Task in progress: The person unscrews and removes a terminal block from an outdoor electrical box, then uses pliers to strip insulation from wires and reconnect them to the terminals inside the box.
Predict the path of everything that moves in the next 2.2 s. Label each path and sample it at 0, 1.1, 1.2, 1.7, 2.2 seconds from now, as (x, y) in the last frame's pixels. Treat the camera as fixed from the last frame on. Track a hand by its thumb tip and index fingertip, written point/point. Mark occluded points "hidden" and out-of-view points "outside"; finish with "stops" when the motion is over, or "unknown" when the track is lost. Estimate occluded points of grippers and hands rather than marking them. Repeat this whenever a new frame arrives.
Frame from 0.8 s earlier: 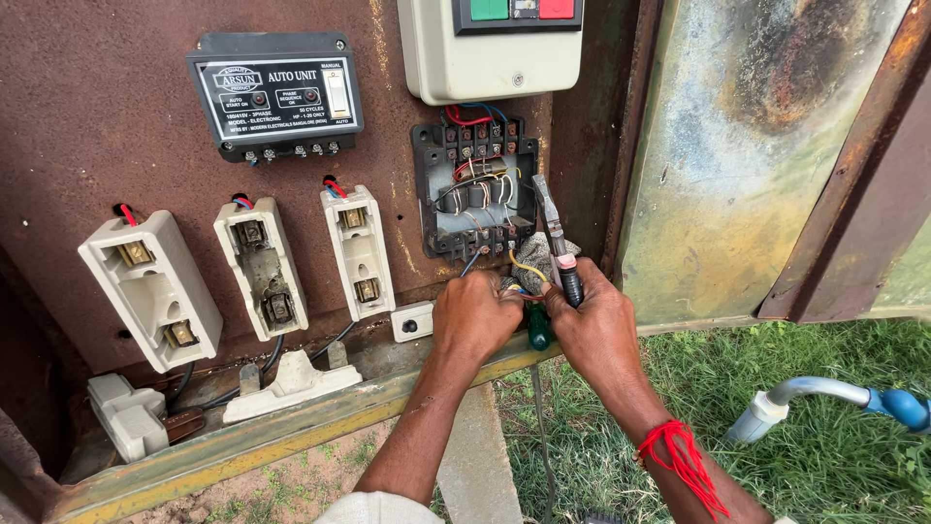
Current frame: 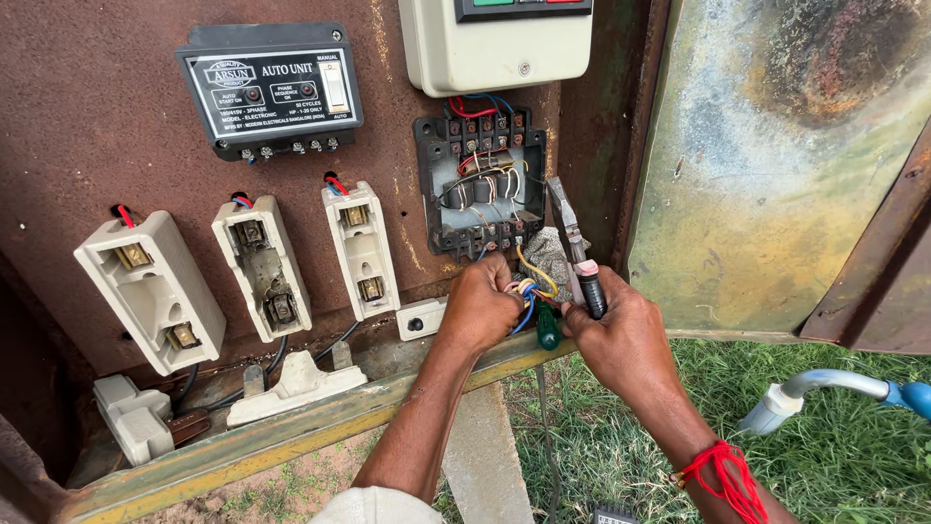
pliers with black handles: (577, 247) (543, 241) (549, 235) (551, 237) (563, 235)
left hand: (514, 297)/(505, 293) (502, 292)/(495, 263) (498, 292)/(495, 268) (490, 296)/(491, 279) (501, 306)/(500, 301)
right hand: (566, 305)/(576, 294) (543, 284)/(556, 273) (547, 285)/(557, 268) (551, 291)/(563, 273) (555, 293)/(570, 278)

